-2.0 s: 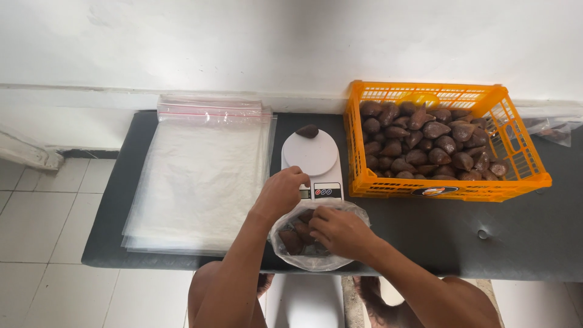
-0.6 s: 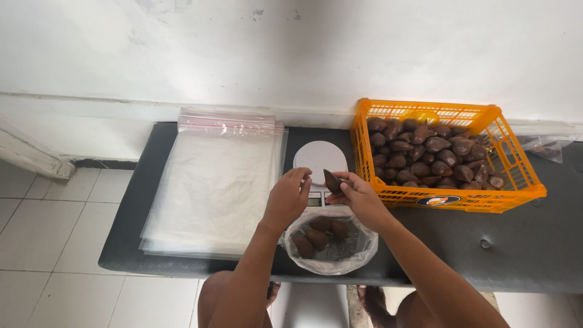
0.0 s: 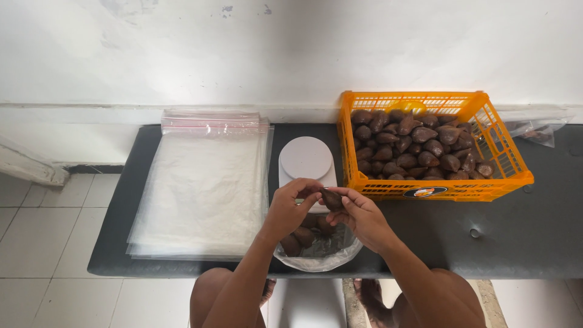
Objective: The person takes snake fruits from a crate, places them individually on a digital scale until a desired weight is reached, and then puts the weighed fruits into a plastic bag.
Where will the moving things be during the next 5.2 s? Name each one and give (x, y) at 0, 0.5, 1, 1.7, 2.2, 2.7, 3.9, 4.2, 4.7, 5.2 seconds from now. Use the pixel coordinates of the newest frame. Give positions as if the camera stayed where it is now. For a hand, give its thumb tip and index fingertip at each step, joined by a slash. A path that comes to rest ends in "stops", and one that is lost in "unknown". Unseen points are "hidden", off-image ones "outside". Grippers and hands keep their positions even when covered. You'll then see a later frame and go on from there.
brown snake fruit: (332, 200) (339, 199) (335, 235) (331, 240) (331, 240) (336, 239) hidden hidden hidden hidden
clear zip bag with snake fruits: (316, 243) (316, 243) (316, 243) (316, 243) (316, 237) (323, 236) (321, 217) (325, 222) (329, 214) (333, 211)
left hand: (321, 194)/(322, 186) (325, 199)/(326, 194) (306, 212)/(316, 211) (290, 216)/(294, 215) (279, 235)/(271, 230) (285, 229)/(279, 230) (274, 215)/(270, 212) (286, 212)/(287, 206) (265, 208)/(268, 205) (272, 201)/(274, 205)
right hand: (344, 198)/(328, 188) (341, 210)/(337, 193) (340, 239)/(333, 227) (361, 213)/(364, 212) (354, 226)/(360, 224) (359, 222)/(359, 226) (373, 200)/(371, 201) (367, 206)/(363, 201) (398, 199)/(396, 193) (396, 199)/(391, 196)

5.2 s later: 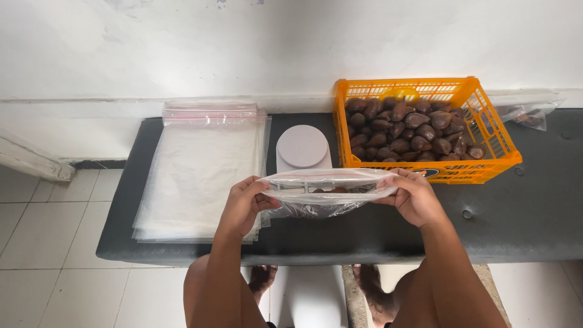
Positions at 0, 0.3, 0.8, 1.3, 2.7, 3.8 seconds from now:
clear zip bag with snake fruits: (325, 191) (321, 186) (313, 192) (313, 191) (265, 142) (261, 148)
left hand: (267, 184)/(270, 188) (247, 179)/(259, 175) (245, 187)/(250, 181) (263, 186)/(265, 184) (217, 169)/(216, 161) (206, 151)/(211, 151)
right hand: (387, 180)/(383, 178) (404, 176)/(378, 172) (381, 176)/(377, 170) (376, 174)/(360, 175) (318, 143)/(313, 128) (315, 142)/(312, 136)

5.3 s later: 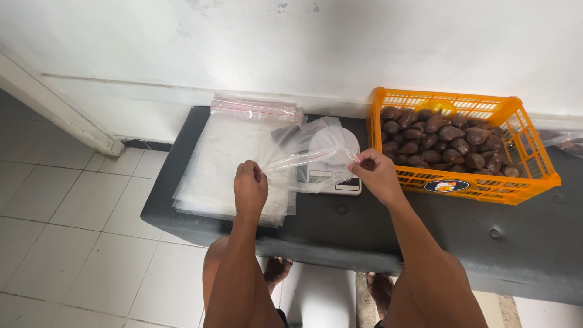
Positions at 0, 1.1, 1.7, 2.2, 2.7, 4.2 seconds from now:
clear zip bag with snake fruits: (308, 157) (313, 157) (315, 155) (318, 158) (316, 157) (325, 154)
left hand: (258, 176)/(257, 173) (263, 173)/(261, 172) (271, 166)/(267, 162) (279, 182)/(277, 179) (268, 171)/(269, 170) (266, 163)/(263, 166)
right hand: (351, 169)/(354, 164) (360, 180)/(364, 173) (361, 168)/(362, 165) (369, 165)/(368, 162) (368, 172)/(365, 165) (390, 166)/(386, 157)

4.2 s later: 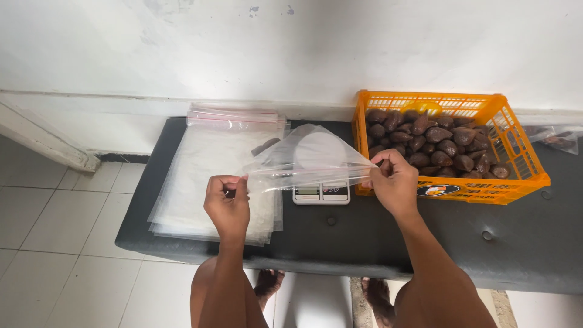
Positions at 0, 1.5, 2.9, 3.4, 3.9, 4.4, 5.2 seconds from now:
clear zip bag with snake fruits: (306, 164) (304, 166) (294, 142) (275, 109) (245, 79) (259, 170) (255, 178)
left hand: (243, 178)/(240, 182) (245, 188)/(244, 180) (217, 154)/(220, 141) (163, 61)/(175, 62) (133, 25)/(143, 18) (212, 217)/(211, 216) (206, 225)/(205, 224)
right hand: (375, 172)/(371, 163) (371, 171)/(370, 164) (374, 136)/(373, 135) (378, 42)/(369, 46) (351, 21)/(346, 16) (322, 197)/(323, 195) (317, 211)/(317, 209)

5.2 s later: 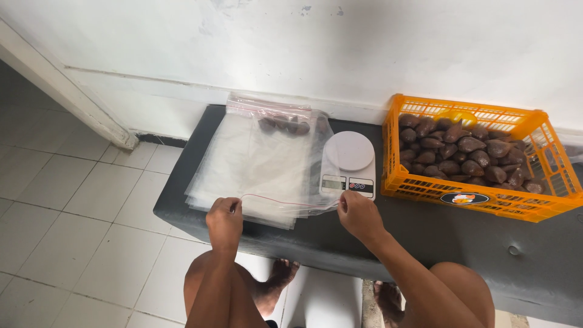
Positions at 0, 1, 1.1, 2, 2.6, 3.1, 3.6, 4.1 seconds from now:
left hand: (237, 203)/(237, 203) (231, 209)/(236, 206) (228, 218)/(233, 216) (287, 154)/(285, 141) (284, 152)/(275, 138) (281, 154)/(271, 142) (274, 193)/(266, 176) (279, 227)/(272, 200)
right hand: (342, 204)/(343, 203) (342, 218)/(346, 221) (336, 226)/(345, 231) (286, 159)/(286, 146) (280, 154)/(291, 140) (277, 168)/(286, 152) (280, 207)/(286, 186) (321, 232)/(314, 222)

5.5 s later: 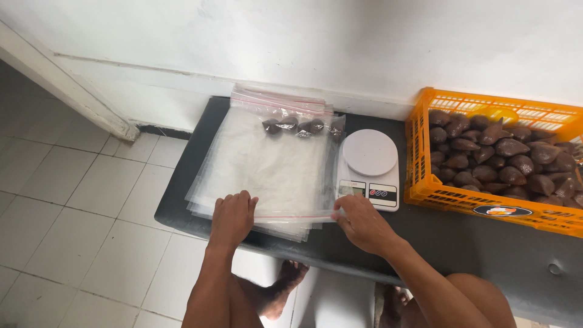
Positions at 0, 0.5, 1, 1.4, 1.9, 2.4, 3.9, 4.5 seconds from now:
left hand: (256, 196)/(249, 211) (305, 209)/(299, 212) (309, 219)/(301, 209) (275, 204)/(278, 197) (263, 200)/(261, 209) (263, 213)/(262, 207) (266, 195)/(268, 198) (277, 203)/(277, 200)
right hand: (335, 213)/(335, 211) (338, 211)/(336, 210) (331, 215)/(327, 213) (331, 209)/(330, 206) (340, 206)/(331, 202) (346, 200)/(347, 203) (346, 193)/(337, 187) (340, 193)/(339, 192)

